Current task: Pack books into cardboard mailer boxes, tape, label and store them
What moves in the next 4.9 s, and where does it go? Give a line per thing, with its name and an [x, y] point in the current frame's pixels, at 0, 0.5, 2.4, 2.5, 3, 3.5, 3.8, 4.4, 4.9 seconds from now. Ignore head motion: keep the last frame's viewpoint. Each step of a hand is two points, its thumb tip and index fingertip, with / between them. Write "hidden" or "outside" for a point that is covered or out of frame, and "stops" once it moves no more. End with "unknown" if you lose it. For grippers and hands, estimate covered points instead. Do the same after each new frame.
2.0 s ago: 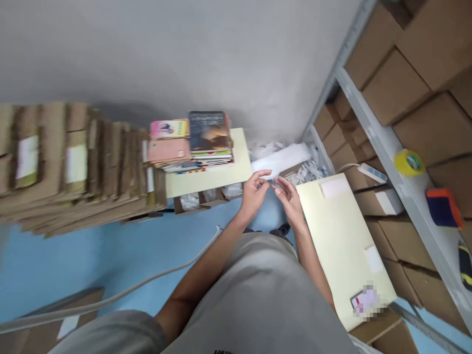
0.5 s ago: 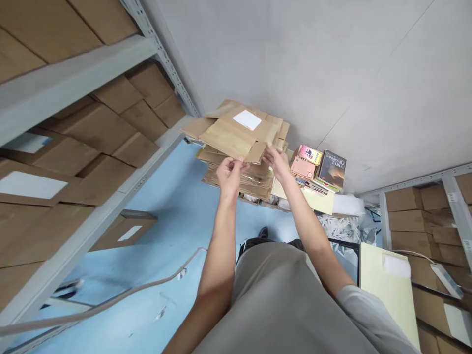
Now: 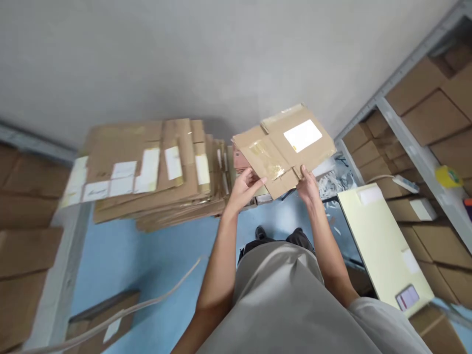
small cardboard mailer box: [284, 149] [384, 201] [404, 232] [405, 234] [394, 238] [394, 236] [398, 235] stops
left hand: [267, 177]/[263, 173] [368, 189]/[358, 185] [381, 227]/[382, 228] [383, 229]/[383, 230] [375, 238]/[375, 236] [378, 241]/[376, 239] [378, 237]/[377, 237] [379, 238]/[377, 236] [376, 223]/[379, 221]
right hand: [301, 165]/[298, 166] [384, 229]/[380, 230] [417, 253]/[401, 253] [417, 255]/[403, 255] [406, 255]/[401, 258] [399, 247]/[397, 251] [397, 246]/[407, 249] [387, 251]/[403, 252] [396, 251]/[392, 251]

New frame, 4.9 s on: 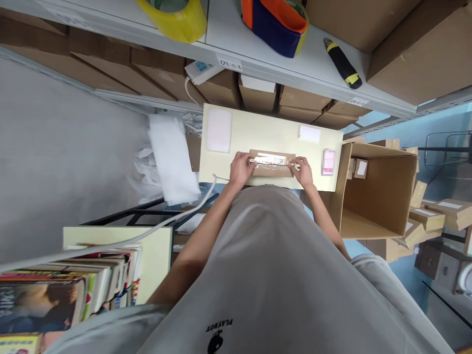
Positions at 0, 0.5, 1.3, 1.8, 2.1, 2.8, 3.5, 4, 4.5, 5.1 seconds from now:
small cardboard mailer box: [271, 164] [273, 160] [268, 154] stops
orange and blue tape dispenser: [274, 25] [274, 25] [274, 20] [271, 34] [269, 120] [262, 151] [270, 159] [279, 160] [279, 167] [276, 169]
left hand: [253, 163]/[254, 158] [255, 156]/[256, 155] [270, 57]/[277, 52] [246, 89]/[246, 81] [253, 144]/[255, 141] [242, 146]/[243, 134] [240, 172]/[247, 161] [246, 180]/[254, 168] [250, 162]/[256, 153] [252, 161]/[246, 155]
right hand: [289, 165]/[289, 164] [292, 160]/[294, 162] [282, 57]/[285, 32] [269, 57]/[279, 46] [260, 140]/[266, 132] [255, 164]/[257, 152] [275, 171]/[271, 167] [284, 169]/[275, 165] [279, 175]/[276, 170] [281, 176]/[275, 173]

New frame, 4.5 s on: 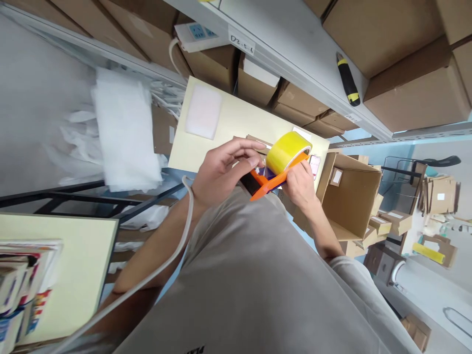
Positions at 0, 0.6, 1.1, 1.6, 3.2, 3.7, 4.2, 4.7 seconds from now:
orange and blue tape dispenser: [278, 166] [275, 168] [266, 174] [266, 172] [270, 194] [267, 191] [269, 184] [267, 162]
left hand: [260, 157]/[263, 149] [260, 156]/[253, 149] [256, 150]/[251, 157] [268, 160]/[259, 155] unknown
right hand: [276, 175]/[272, 169] [277, 176]/[271, 172] [271, 184]/[264, 179] [268, 185]/[263, 182] [267, 206]/[270, 203] [268, 200]/[266, 194] [266, 198]/[272, 195] [264, 166]/[276, 172]

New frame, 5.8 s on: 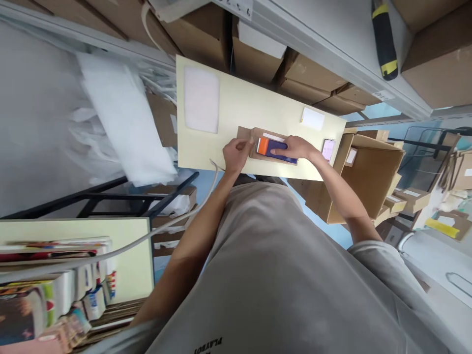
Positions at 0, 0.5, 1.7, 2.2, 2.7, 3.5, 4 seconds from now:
small cardboard mailer box: [268, 145] [268, 148] [273, 148] [266, 147] [267, 146] [268, 128] [264, 133]
orange and blue tape dispenser: [276, 149] [287, 153] hidden [307, 154] stops
left hand: [250, 140]/[247, 141] [251, 142]/[250, 143] [247, 141]/[244, 139] [242, 140]/[235, 136] [258, 147]/[243, 136] [234, 145]/[239, 138] [242, 121]/[239, 111]
right hand: [271, 153]/[285, 156] [282, 160]/[295, 160] unknown

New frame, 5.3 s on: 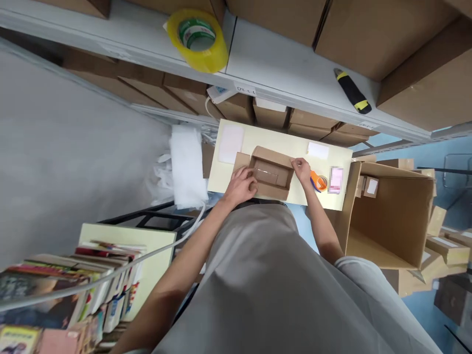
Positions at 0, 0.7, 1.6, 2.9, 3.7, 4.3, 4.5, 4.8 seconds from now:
small cardboard mailer box: [269, 174] [279, 163] [277, 170] [262, 172] [279, 172] stops
book wrapped in white foam: [230, 145] [230, 145] [230, 145] [223, 117] [282, 173] stops
left hand: [255, 186]/[258, 184] [264, 178]/[268, 179] [242, 163]/[237, 152] [216, 138]/[214, 133] [267, 168]/[277, 162] [256, 164]/[252, 152] [247, 169]/[235, 158] [252, 172]/[250, 160]
right hand: [291, 158]/[293, 163] [297, 146]/[298, 151] [280, 180]/[282, 178] [281, 166]/[280, 152] [292, 170]/[288, 167] [300, 172]/[300, 166] [297, 184]/[302, 171] [288, 193]/[300, 165]

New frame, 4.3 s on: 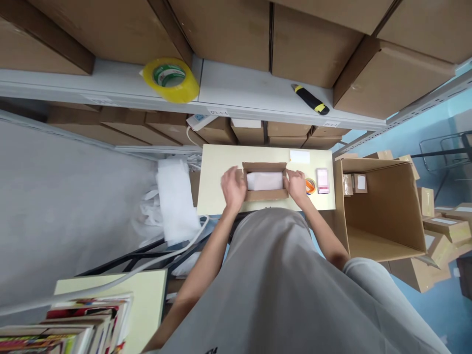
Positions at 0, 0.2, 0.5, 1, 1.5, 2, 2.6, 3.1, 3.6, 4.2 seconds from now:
small cardboard mailer box: [265, 182] [264, 181] [264, 181] [265, 177] [265, 178] [263, 185] [263, 184] [255, 183] stops
orange and blue tape dispenser: [309, 186] [309, 186] [309, 186] [309, 186] [309, 186] [309, 186] [302, 182] [276, 169] [260, 179] [259, 191]
left hand: [241, 178]/[237, 168] [234, 184]/[221, 176] [238, 186]/[235, 175] [253, 188]/[251, 179] [250, 180]/[250, 174] [243, 185]/[245, 184] [249, 183]/[248, 176] [273, 188]/[271, 184] [259, 190]/[257, 184] [251, 183]/[252, 181]
right hand: [285, 177]/[285, 171] [285, 189]/[288, 176] [279, 200]/[285, 171] [278, 183]/[287, 158] [281, 173]/[281, 172] [284, 180]/[282, 179] [303, 189]/[304, 185] [274, 183]/[275, 177] [259, 189]/[261, 187] [264, 202]/[266, 198]

